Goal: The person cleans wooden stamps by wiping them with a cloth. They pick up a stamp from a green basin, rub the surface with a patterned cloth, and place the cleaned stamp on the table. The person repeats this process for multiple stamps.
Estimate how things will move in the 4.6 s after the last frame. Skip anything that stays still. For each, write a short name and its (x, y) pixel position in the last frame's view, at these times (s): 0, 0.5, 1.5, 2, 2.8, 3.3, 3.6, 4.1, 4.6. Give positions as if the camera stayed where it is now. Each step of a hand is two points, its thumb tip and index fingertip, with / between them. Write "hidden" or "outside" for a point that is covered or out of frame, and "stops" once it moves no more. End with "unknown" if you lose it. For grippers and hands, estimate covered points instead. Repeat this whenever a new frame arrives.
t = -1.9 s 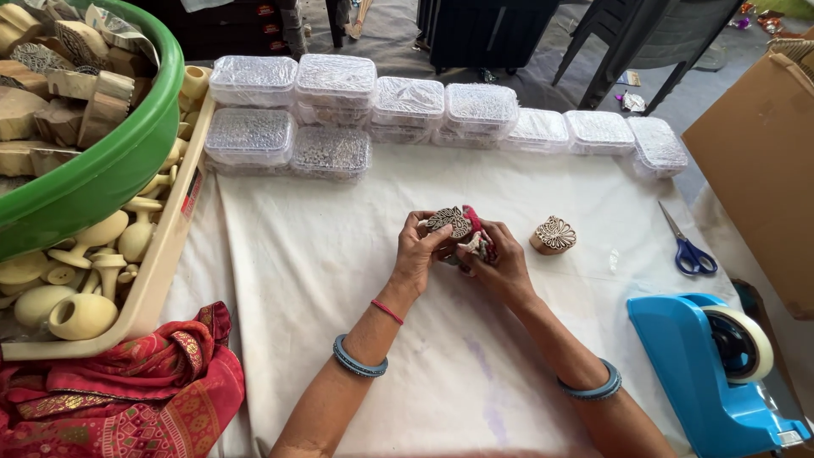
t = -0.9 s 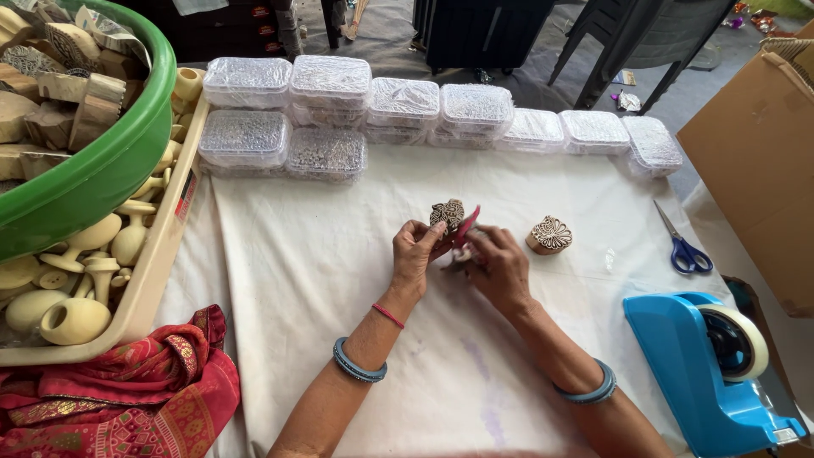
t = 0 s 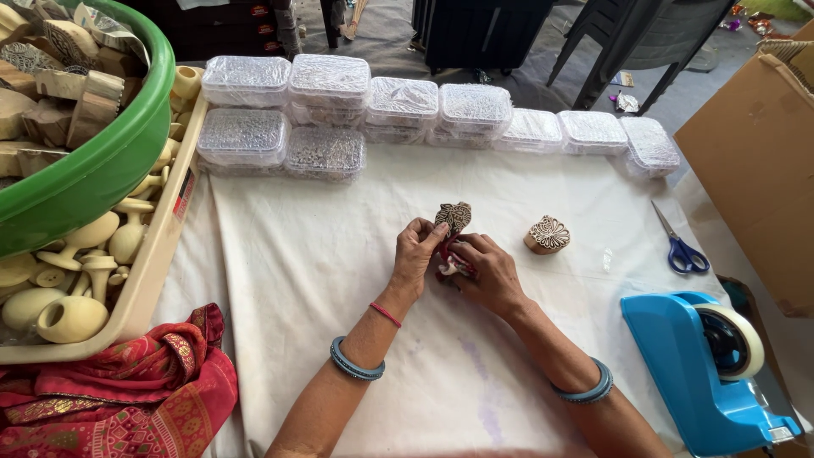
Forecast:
carved leaf-shaped wooden stamp: (453, 219) (441, 233) (447, 230) (448, 231) (444, 246) (443, 245) (440, 241) (444, 234) (462, 241)
small red and green patterned cloth: (448, 258) (469, 252) (445, 254) (446, 249) (465, 240) (461, 243) (452, 250) (451, 248) (494, 228)
left hand: (444, 225)/(436, 234) (442, 224)/(434, 215) (427, 214)/(452, 208) (426, 213)/(456, 210) (424, 211)/(459, 210) (423, 212)/(458, 210) (422, 212)/(455, 210) (434, 215)/(460, 213) (453, 253)/(452, 199)
right hand: (453, 276)/(450, 246) (469, 257)/(466, 241) (461, 279)/(438, 256) (450, 280)/(438, 261) (477, 257)/(464, 237) (475, 263)/(462, 243) (456, 279)/(448, 260) (455, 280)/(440, 258) (497, 235)/(498, 212)

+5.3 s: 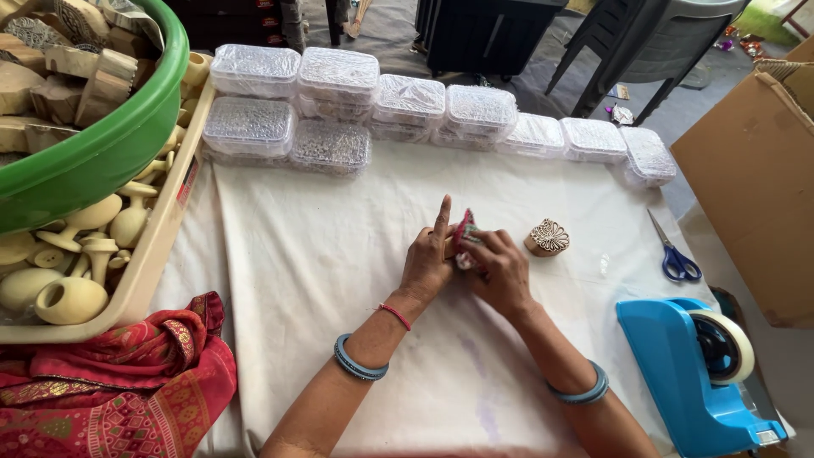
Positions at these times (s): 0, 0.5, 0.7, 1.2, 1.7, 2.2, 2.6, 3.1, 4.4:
carved leaf-shaped wooden stamp: (452, 242) (453, 239) (453, 236) (442, 228) (444, 229) (444, 231) (445, 235) (442, 236) (450, 237)
small red and green patterned cloth: (464, 240) (481, 239) (479, 241) (452, 259) (452, 245) (452, 245) (457, 240) (458, 240) (479, 235)
left hand: (453, 251)/(447, 196) (469, 248)/(444, 195) (463, 234)/(446, 204) (431, 214)/(434, 202) (431, 214)/(454, 212) (435, 214)/(458, 225) (437, 215)/(462, 218) (429, 212)/(454, 215) (441, 217)/(457, 216)
right hand: (468, 268)/(462, 241) (482, 245)/(481, 223) (474, 245)/(476, 225) (456, 264)/(454, 247) (457, 281)/(448, 245) (452, 282)/(445, 246) (458, 273)/(456, 240) (462, 273)/(458, 239) (489, 256)/(484, 222)

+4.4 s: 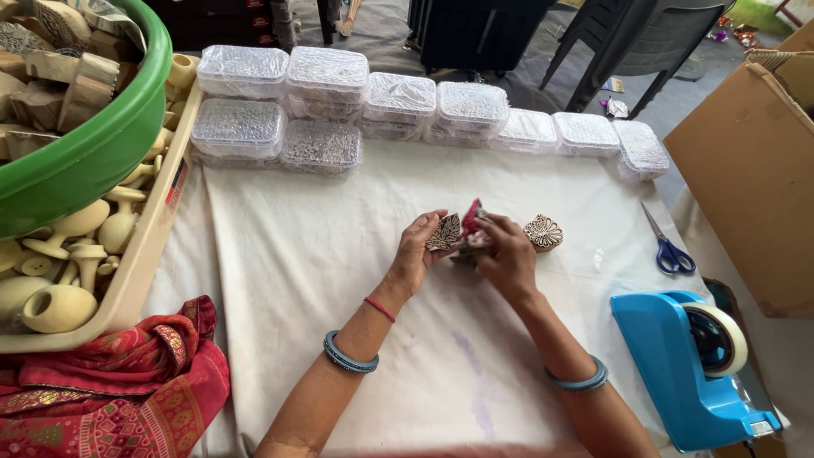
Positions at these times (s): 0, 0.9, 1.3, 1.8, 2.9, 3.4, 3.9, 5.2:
carved leaf-shaped wooden stamp: (444, 234) (437, 227) (443, 234) (461, 241) (436, 240) (439, 245) (432, 232) (441, 230)
small red and green patterned cloth: (473, 232) (455, 236) (464, 236) (479, 246) (450, 237) (460, 233) (440, 250) (460, 254)
left hand: (434, 215)/(451, 213) (428, 212)/(445, 219) (430, 211)/(443, 225) (454, 223)/(454, 234) (431, 215)/(455, 225) (428, 213)/(452, 227) (417, 206)/(445, 220) (427, 212)/(445, 207)
right hand: (483, 253)/(478, 218) (459, 266)/(456, 230) (459, 249)/(463, 217) (475, 232)/(473, 228) (453, 268)/(442, 243) (463, 252)/(455, 231) (457, 274)/(442, 261) (461, 253)/(458, 241)

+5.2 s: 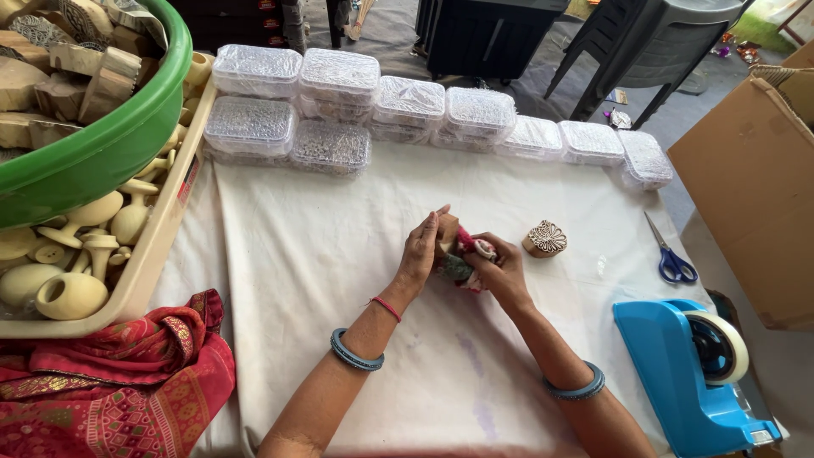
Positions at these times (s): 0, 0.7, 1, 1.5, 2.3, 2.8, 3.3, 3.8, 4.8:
carved leaf-shaped wooden stamp: (446, 232) (454, 252) (452, 251) (449, 250) (439, 240) stops
small red and green patterned cloth: (464, 256) (461, 238) (455, 240) (468, 245) (454, 243) (456, 243) (458, 246) (458, 249) (465, 247)
left hand: (433, 213)/(451, 209) (451, 225)/(457, 239) (445, 218)/(466, 226) (450, 229)/(461, 230) (436, 215)/(455, 212) (436, 213)/(453, 213) (441, 221)/(452, 214) (445, 263)/(450, 209) (454, 264)/(459, 213)
right hand: (466, 255)/(463, 243) (464, 259)/(460, 243) (464, 263)/(448, 238) (468, 259)/(474, 234) (456, 264)/(450, 232) (461, 259)/(453, 228) (468, 269)/(453, 242) (466, 272)/(452, 248) (475, 262)/(461, 227)

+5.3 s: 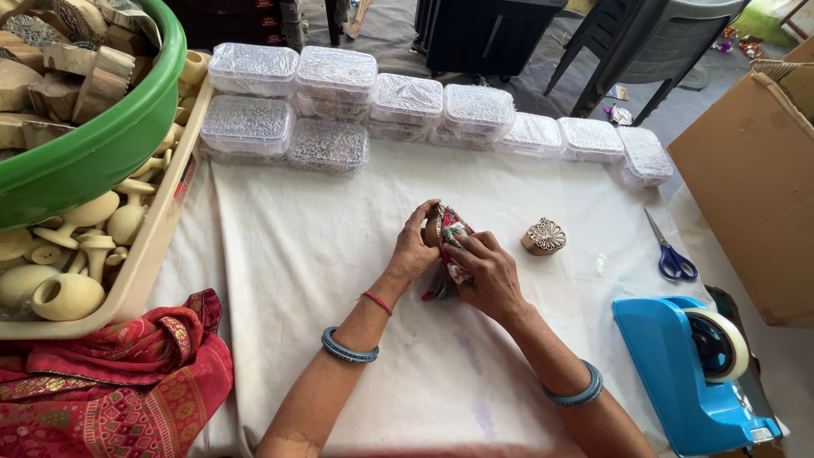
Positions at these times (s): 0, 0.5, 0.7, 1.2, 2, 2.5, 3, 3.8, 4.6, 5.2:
carved leaf-shaped wooden stamp: (434, 225) (437, 231) (440, 236) (448, 240) (440, 234) (438, 228) (444, 235) (448, 238) (436, 230) (435, 230)
small red and green patterned cloth: (450, 251) (451, 249) (457, 244) (468, 242) (455, 247) (457, 248) (461, 247) (463, 246) (450, 250) (448, 250)
left hand: (440, 249)/(438, 199) (445, 253)/(445, 202) (447, 258)/(452, 208) (455, 263)/(459, 215) (441, 256)/(443, 207) (447, 252)/(440, 205) (455, 260)/(451, 212) (454, 262)/(453, 215) (449, 252)/(444, 208) (448, 249)/(441, 205)
right hand: (460, 271)/(445, 244) (459, 271)/(445, 238) (461, 265)/(452, 235) (478, 263)/(466, 220) (460, 265)/(448, 231) (467, 269)/(454, 234) (467, 262)/(457, 231) (468, 265)/(463, 219) (458, 270)/(445, 234) (457, 272)/(443, 233)

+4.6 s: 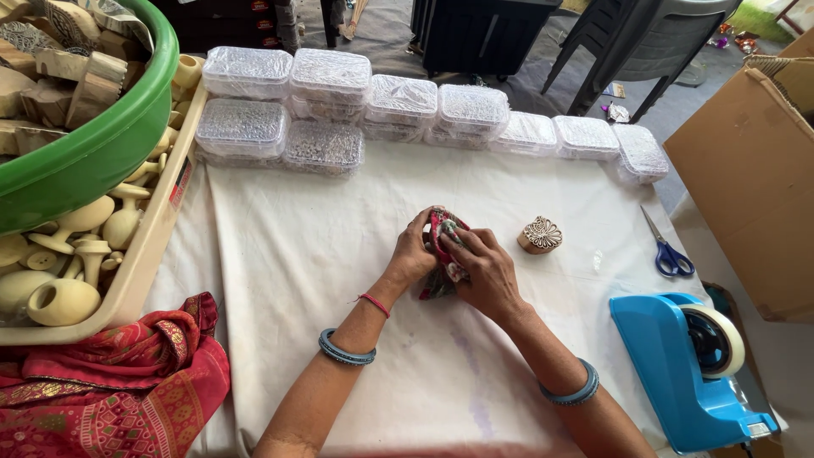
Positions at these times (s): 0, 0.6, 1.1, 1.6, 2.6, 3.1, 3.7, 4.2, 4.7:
small red and green patterned cloth: (446, 249) (444, 250) (459, 251) (454, 265) (460, 266) (472, 242) (443, 267) (452, 242) (444, 248)
left hand: (446, 251)/(440, 207) (445, 249)/(438, 205) (455, 256)/(444, 205) (453, 247)/(437, 199) (457, 254)/(439, 206) (461, 254)/(443, 207) (436, 215)/(451, 208) (423, 206)/(457, 225) (423, 208)/(457, 227)
right hand: (455, 269)/(441, 234) (454, 271)/(440, 233) (467, 265)/(463, 230) (458, 262)/(457, 248) (466, 260)/(460, 241) (477, 247)/(476, 219) (446, 276)/(438, 252) (452, 258)/(453, 235) (444, 267)/(440, 236)

